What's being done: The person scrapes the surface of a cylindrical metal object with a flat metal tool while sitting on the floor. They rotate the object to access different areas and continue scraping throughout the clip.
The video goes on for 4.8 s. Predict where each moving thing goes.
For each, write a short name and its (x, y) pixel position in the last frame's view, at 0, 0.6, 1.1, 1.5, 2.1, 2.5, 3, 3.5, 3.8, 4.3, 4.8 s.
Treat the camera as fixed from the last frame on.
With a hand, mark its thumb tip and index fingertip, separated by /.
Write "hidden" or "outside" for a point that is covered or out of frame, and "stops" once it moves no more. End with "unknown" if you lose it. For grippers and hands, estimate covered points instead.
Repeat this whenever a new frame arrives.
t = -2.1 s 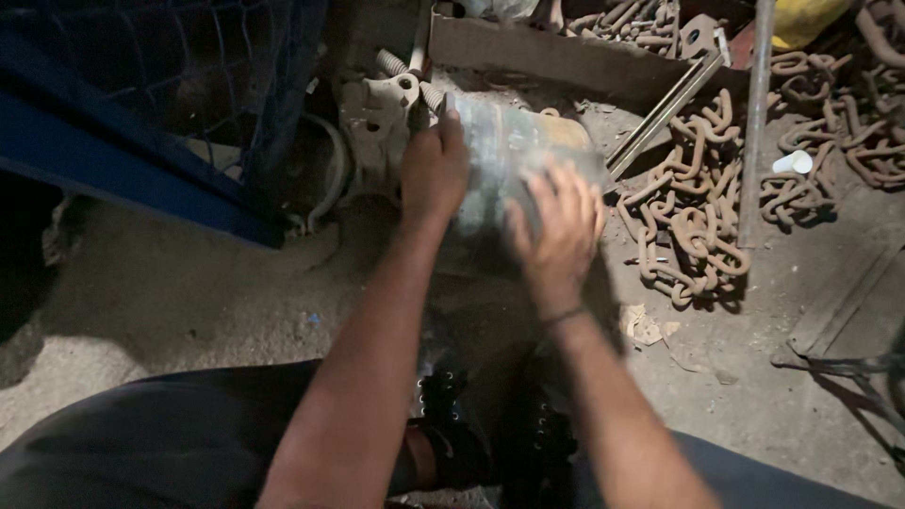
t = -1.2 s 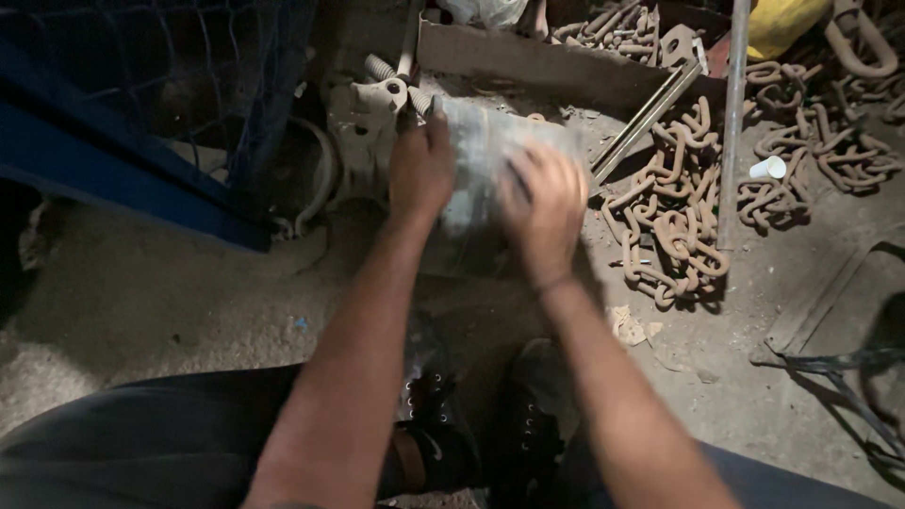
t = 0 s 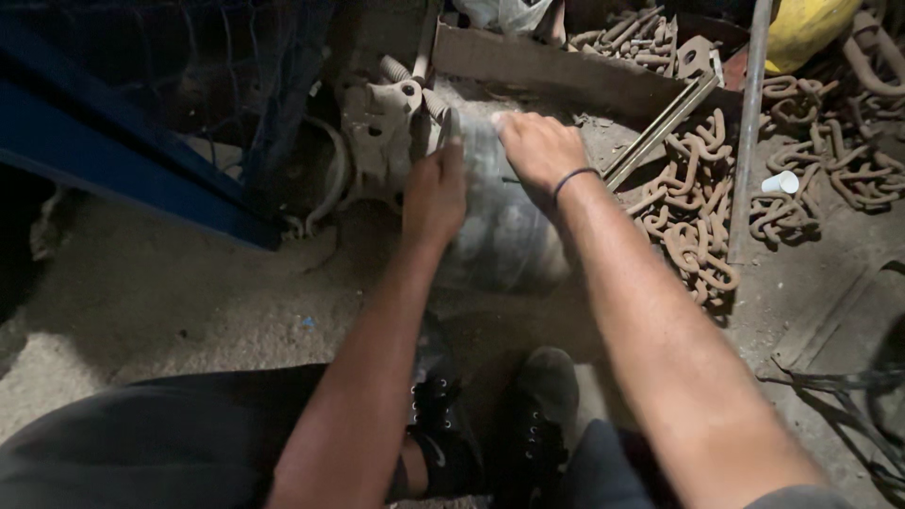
rusty grey metal cylinder: (509, 198) (514, 213) (517, 201) (516, 205) (512, 213) (515, 212) (510, 211) (513, 206) (512, 209) (518, 219) (515, 185)
grey sandpaper sheet: (537, 151) (503, 153) (493, 163) (496, 168) (554, 176) (567, 181) (560, 216) (571, 151) (567, 213) (565, 158) (556, 217)
left hand: (453, 140)/(459, 177) (448, 152)/(457, 160) (431, 146)/(441, 133) (416, 129)/(429, 130) (463, 148)/(460, 167) (462, 151)/(458, 168) (458, 152)/(457, 168) (459, 150)/(457, 174) (461, 148)/(452, 165) (459, 164)/(454, 180) (465, 81)/(456, 103)
right hand: (503, 122)/(508, 124) (473, 136)/(477, 131) (464, 176)/(476, 140) (464, 192)/(474, 145) (524, 157)/(530, 140) (539, 162)/(547, 147) (524, 214)/(548, 177) (540, 123)/(540, 128) (528, 206)/(551, 170) (533, 130)/(536, 144) (518, 229)/(548, 189)

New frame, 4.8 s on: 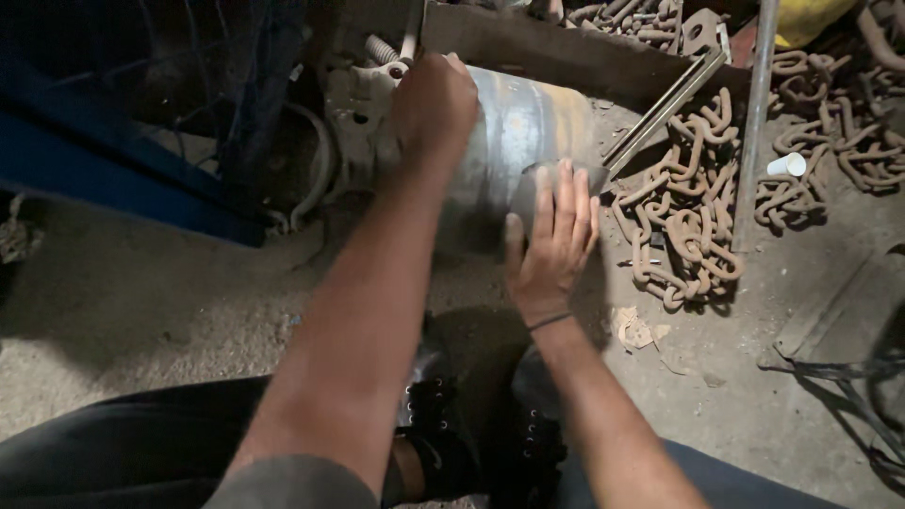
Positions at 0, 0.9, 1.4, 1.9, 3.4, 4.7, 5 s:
grey sandpaper sheet: (554, 198) (566, 194) (580, 116) (556, 208) (572, 172) (577, 161) (577, 141)
left hand: (455, 53)/(447, 78) (463, 68)/(453, 96) (459, 103)/(457, 123) (451, 86)/(448, 118) (450, 101)/(445, 126) (450, 102)/(448, 126) (449, 95)/(446, 119)
right hand: (514, 211)/(545, 167) (533, 197)/(564, 154) (552, 80)/(554, 87) (539, 210)/(563, 168) (544, 165)/(555, 125) (553, 144)/(556, 118) (548, 116)/(555, 100)

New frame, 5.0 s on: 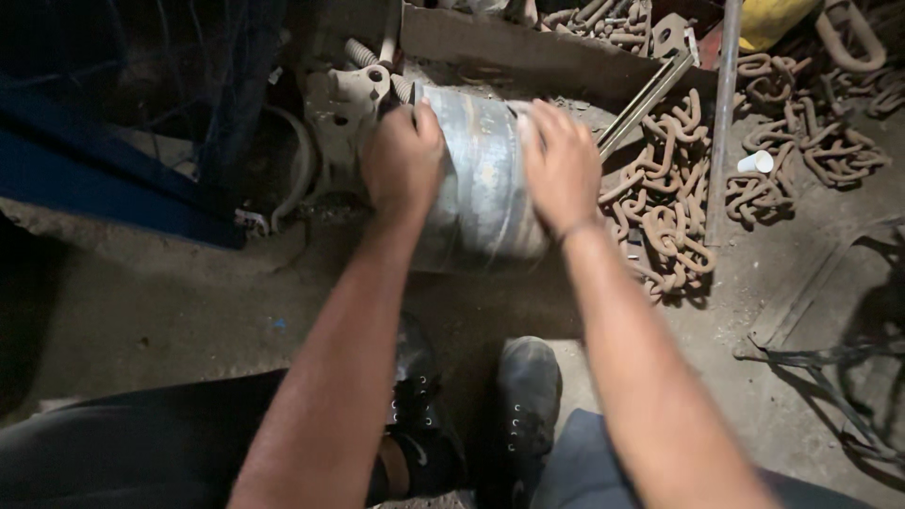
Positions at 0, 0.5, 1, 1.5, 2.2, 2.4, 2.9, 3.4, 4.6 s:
grey sandpaper sheet: (552, 144) (551, 136) (540, 161) (515, 193) (518, 156) (518, 134) (518, 130) (519, 143) (500, 166)
left hand: (425, 102)/(423, 125) (428, 104)/(425, 124) (424, 104)/(418, 127) (422, 109)/(420, 129) (421, 109)/(422, 128) (420, 110)/(419, 128) (424, 115)/(424, 136) stops
right hand: (523, 121)/(529, 105) (521, 99)/(520, 95) (516, 139)/(520, 117) (479, 202)/(495, 165) (485, 138)/(494, 120) (483, 122)/(486, 107) (489, 106)/(500, 91) (485, 130)/(497, 118) (461, 166)/(475, 137)

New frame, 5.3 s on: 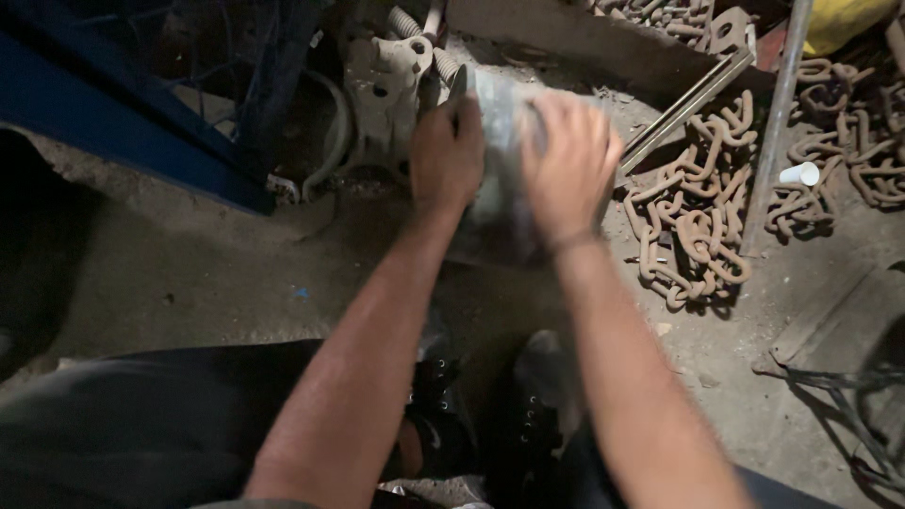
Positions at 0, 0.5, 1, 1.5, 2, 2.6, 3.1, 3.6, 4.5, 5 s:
rusty grey metal cylinder: (526, 167) (525, 171) (530, 170) (528, 167) (527, 166) (527, 169) (537, 170) (534, 178) (536, 193) (525, 173)
grey sandpaper sheet: (564, 140) (559, 180) (565, 180) (561, 185) (569, 162) (551, 156) (529, 108) (516, 136) (528, 158) (537, 155)
left hand: (471, 95)/(473, 118) (469, 94)/(471, 119) (466, 99)/(469, 123) (466, 94)/(472, 119) (469, 94)/(478, 123) (474, 92)/(478, 119) (462, 87)/(476, 114) (460, 129)/(461, 101) (469, 158)/(479, 168) (471, 128)/(465, 144)
right hand: (522, 128)/(534, 107) (506, 195)/(539, 145) (522, 184)/(555, 147) (521, 189)/(553, 151) (527, 164)/(553, 128) (516, 167)/(532, 122) (495, 89)/(502, 63) (487, 130)/(498, 99) (490, 175)/(508, 132) (497, 182)/(514, 131)

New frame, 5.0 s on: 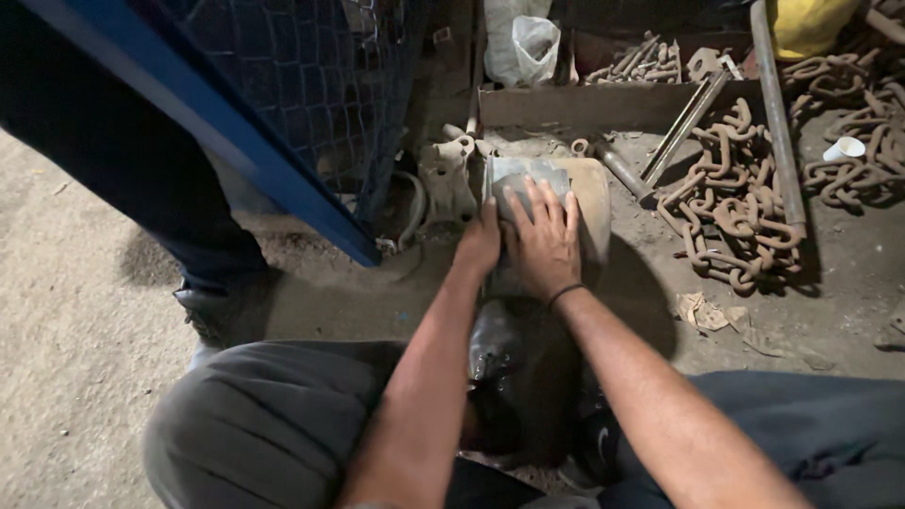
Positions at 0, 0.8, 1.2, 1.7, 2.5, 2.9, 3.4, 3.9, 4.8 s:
grey sandpaper sheet: (532, 202) (525, 204) (535, 197) (534, 196) (551, 208) (566, 189) (586, 209) (572, 243) (580, 201)
left hand: (491, 201)/(494, 215) (495, 204)/(485, 196) (497, 201)/(500, 204) (497, 196)/(504, 203) (486, 201)/(488, 210) (487, 196)/(490, 211) (493, 203)/(497, 220) stops
right hand: (508, 230)/(509, 191) (512, 236)/(507, 194) (517, 230)/(515, 191) (519, 227)/(515, 186) (525, 221)/(532, 199) (549, 176)/(551, 185) (560, 210)/(568, 189) (550, 256)/(562, 220) (556, 185)/(565, 177)

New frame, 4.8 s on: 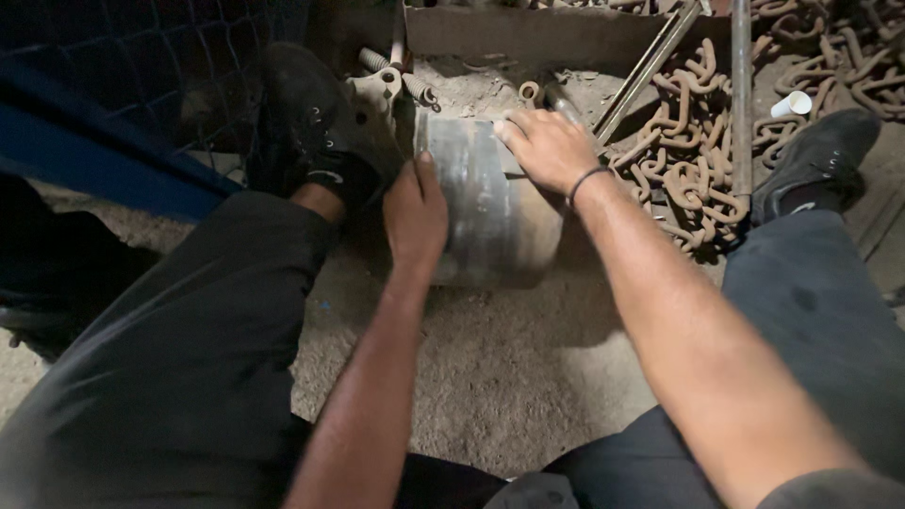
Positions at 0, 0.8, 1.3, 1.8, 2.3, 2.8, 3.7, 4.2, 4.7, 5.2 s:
rusty grey metal cylinder: (492, 201) (491, 206) (492, 203) (493, 204) (492, 205) (494, 201) (489, 220) (490, 235) (497, 221) (492, 233)
grey sandpaper sheet: (532, 150) (531, 186) (524, 150) (494, 151) (463, 166) (476, 206) (518, 169) (525, 186) (538, 238) (538, 170)
left hand: (426, 156)/(432, 170) (420, 155)/(432, 176) (420, 161)/(430, 174) (406, 166)/(426, 189) (379, 175)/(430, 173) (380, 171)/(433, 176) (418, 222)/(430, 234) (433, 184)/(422, 198) (429, 137)/(423, 155) (426, 185)/(421, 200)
right hand: (504, 128)/(514, 115) (495, 191)/(513, 148) (487, 142)/(504, 121) (452, 142)/(472, 112) (431, 181)/(437, 137) (453, 228)/(463, 179) (489, 150)/(499, 135) (497, 173)/(503, 154) (505, 261)/(523, 207) (508, 160)/(513, 145)

